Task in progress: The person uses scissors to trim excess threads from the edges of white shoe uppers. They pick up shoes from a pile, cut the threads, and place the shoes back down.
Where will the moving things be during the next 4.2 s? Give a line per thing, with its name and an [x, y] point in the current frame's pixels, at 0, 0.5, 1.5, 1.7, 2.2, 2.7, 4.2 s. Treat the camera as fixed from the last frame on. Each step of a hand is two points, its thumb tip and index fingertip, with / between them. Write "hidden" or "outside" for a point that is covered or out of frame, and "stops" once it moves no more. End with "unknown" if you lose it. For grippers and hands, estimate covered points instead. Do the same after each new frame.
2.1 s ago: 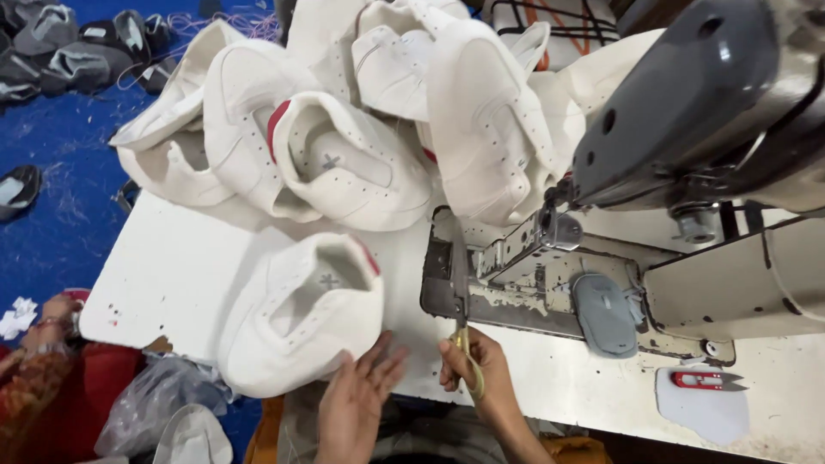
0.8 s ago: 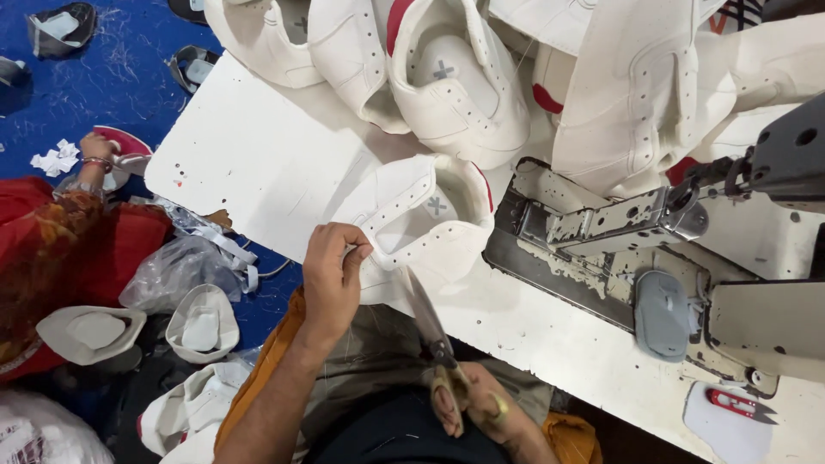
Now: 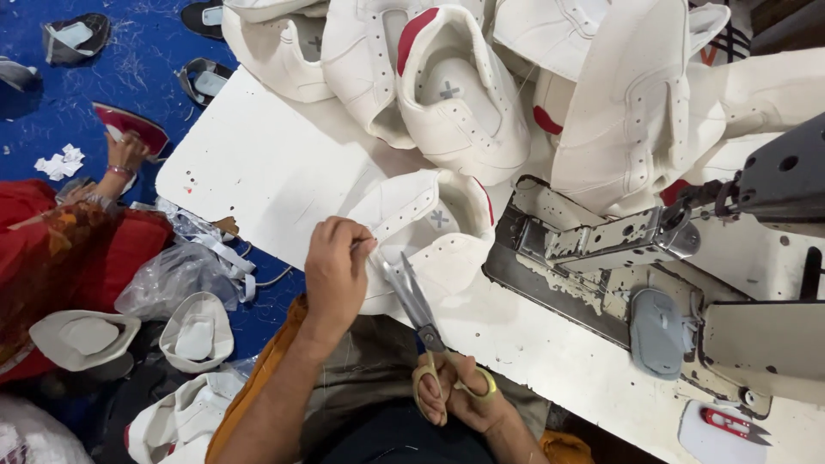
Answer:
large scissors with brass handles: [429, 338] [435, 342] [478, 284] [491, 324] [456, 360] [436, 353] [424, 332]
white shoe upper with red heel tab: [419, 238] [416, 238] [416, 247] [410, 249] [395, 235] stops
left hand: [375, 240]/[367, 240] [343, 244]/[340, 243] [374, 278]/[331, 247] [372, 291]/[336, 271] [372, 303]/[371, 281] [376, 250]/[372, 246] [300, 228]/[299, 222]
right hand: [478, 355]/[427, 377] [487, 363]/[430, 379] [501, 314]/[474, 341] [501, 376]/[474, 384] [438, 405]/[445, 409] [484, 369]/[429, 391] [438, 350]/[439, 384]

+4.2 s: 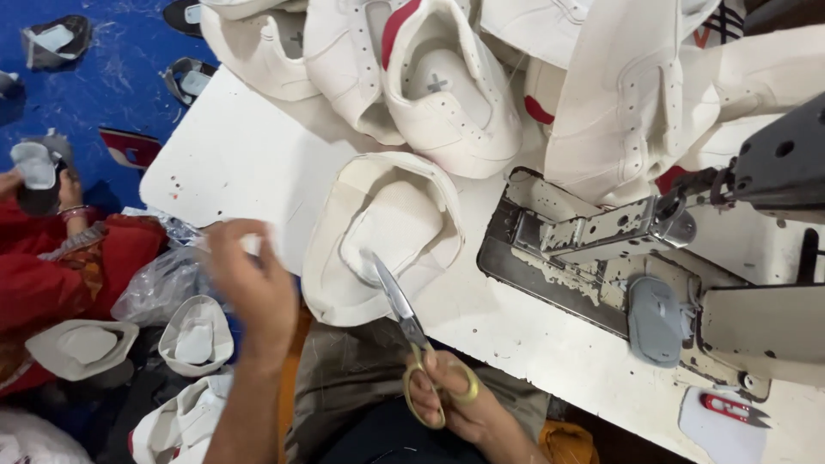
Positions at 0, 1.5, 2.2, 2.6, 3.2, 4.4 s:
large scissors with brass handles: [415, 335] [448, 342] [433, 358] [463, 352] [484, 353] [442, 378]
white shoe upper with red heel tab: [384, 236] [394, 241] [383, 236] [393, 239] [407, 262] [388, 241]
left hand: [285, 236]/[284, 230] [387, 243]/[357, 201] [346, 294]/[337, 280] [332, 286]/[310, 264] [335, 316]/[320, 304] [416, 303]/[419, 298]
right hand: [429, 353]/[432, 387] [434, 380]/[445, 395] [428, 394]/[456, 384] [440, 388]/[446, 395] [446, 380]/[450, 383] [500, 422]/[424, 406]

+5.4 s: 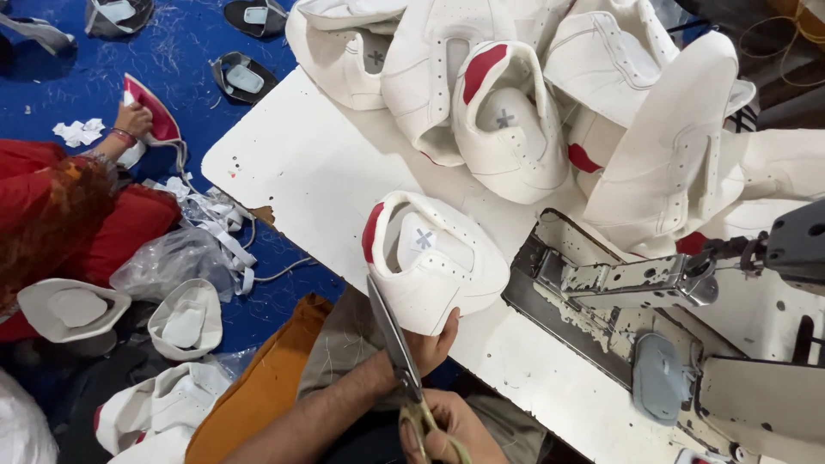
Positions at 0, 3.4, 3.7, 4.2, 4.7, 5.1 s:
large scissors with brass handles: [407, 380] [520, 372] [532, 386] [538, 385] [565, 374] [537, 388]
white shoe upper with red heel tab: hidden [435, 310] [447, 303] [467, 325] [452, 330] [420, 342]
left hand: [455, 313]/[450, 312] [395, 307]/[394, 258] [406, 299]/[404, 249] [455, 368]/[465, 343] [487, 430]/[491, 395] [428, 416]/[439, 398]
right hand: [446, 437]/[419, 446] [487, 399]/[489, 390] [531, 424]/[520, 416] [548, 433]/[524, 426] [568, 433]/[581, 410] [542, 440]/[571, 425]

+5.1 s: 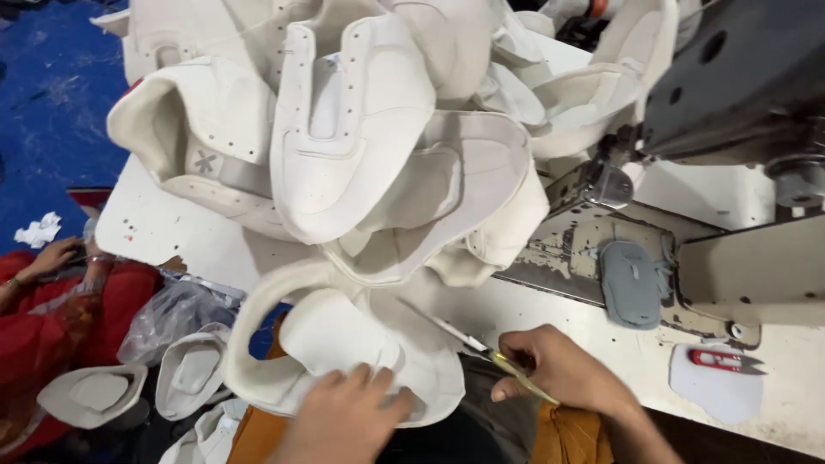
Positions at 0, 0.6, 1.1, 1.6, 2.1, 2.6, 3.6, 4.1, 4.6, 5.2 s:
large scissors with brass handles: [480, 348] [541, 379] [561, 387] [539, 397] [435, 352] [420, 369] [376, 357] [364, 354] [404, 292] [410, 349]
white shoe upper with red heel tab: [342, 345] [393, 354] [430, 349] [379, 384] [383, 205] [340, 235] [363, 238] [359, 235] [364, 215] [340, 191]
left hand: [366, 415]/[374, 394] outside/[348, 410] [378, 414]/[379, 375] unknown
right hand: [492, 399]/[522, 373] [515, 417]/[499, 388] [516, 404]/[528, 379] [472, 381]/[480, 362] [414, 397]/[420, 381] [427, 416]/[418, 401] [417, 401]/[383, 408] [392, 403]/[383, 407] [418, 352]/[395, 356] [407, 413]/[405, 406]

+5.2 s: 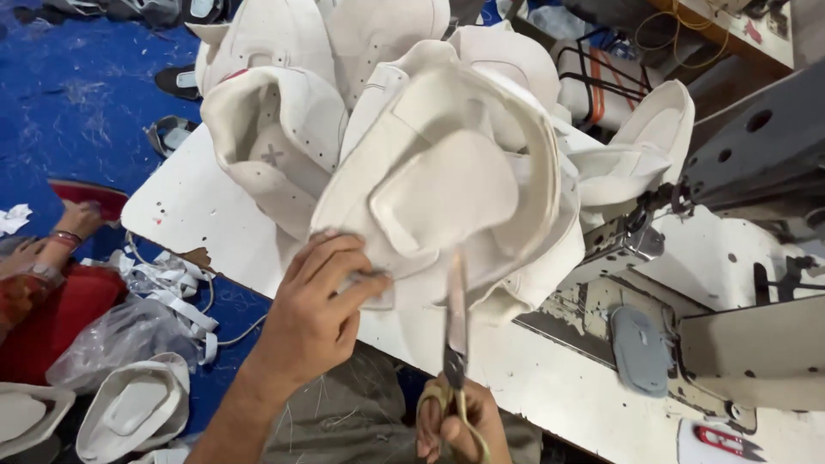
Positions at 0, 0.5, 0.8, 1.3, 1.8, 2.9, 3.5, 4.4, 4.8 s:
large scissors with brass handles: [455, 361] [447, 373] [445, 396] [447, 370] [456, 373] [442, 361] [452, 380] [444, 387] [466, 346]
white shoe upper with red heel tab: [438, 187] [458, 217] [462, 215] [469, 217] [474, 212] [450, 221] [442, 234] [429, 212] [417, 231]
left hand: [361, 297]/[385, 281] [414, 273]/[440, 254] [428, 269]/[436, 247] [440, 237]/[430, 234] [427, 218]/[424, 214] [389, 228]/[378, 223] [328, 261]/[297, 243] [335, 301]/[308, 256] [351, 309]/[356, 281]
right hand: [455, 422]/[438, 426] [460, 415]/[436, 432] [464, 443]/[433, 450] [495, 413]/[442, 429] [502, 419]/[455, 438] [493, 402]/[438, 420] [474, 429]/[428, 412] [463, 419]/[429, 413] [500, 395]/[435, 381]

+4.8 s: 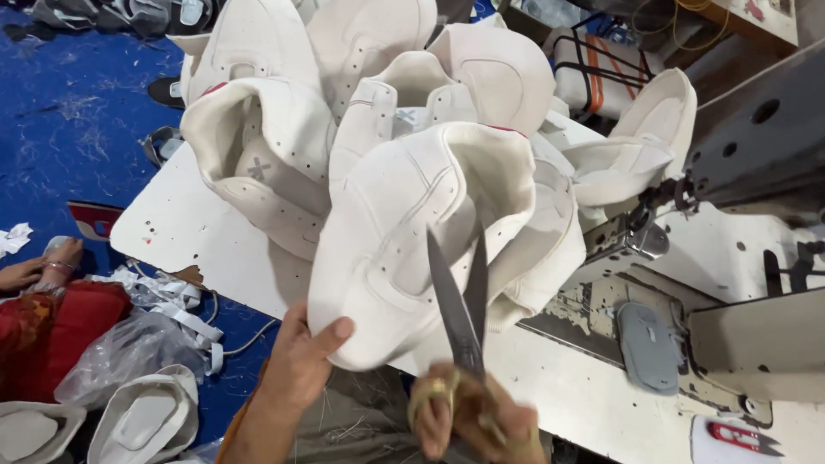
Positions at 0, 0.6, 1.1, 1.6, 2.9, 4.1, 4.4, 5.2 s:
large scissors with brass handles: [468, 358] [436, 385] [422, 386] [332, 378] [408, 405] [360, 392] [330, 386] [323, 388]
white shoe upper with red heel tab: [258, 157] [258, 157] [253, 218] [132, 274] [201, 352] [288, 279] [283, 278] [277, 291]
left hand: [350, 322]/[355, 292] [241, 319]/[215, 255] [259, 288]/[227, 250] [119, 350]/[79, 311] [186, 363]/[185, 342] [266, 316]/[256, 316] [255, 314]/[246, 321] [169, 321]/[171, 327]
right hand: [503, 411]/[438, 394] [445, 432]/[427, 434] [414, 441]/[420, 448] [346, 406]/[333, 418] [383, 450]/[401, 445] [370, 431]/[376, 442] [365, 399]/[364, 438] [353, 406]/[355, 438]

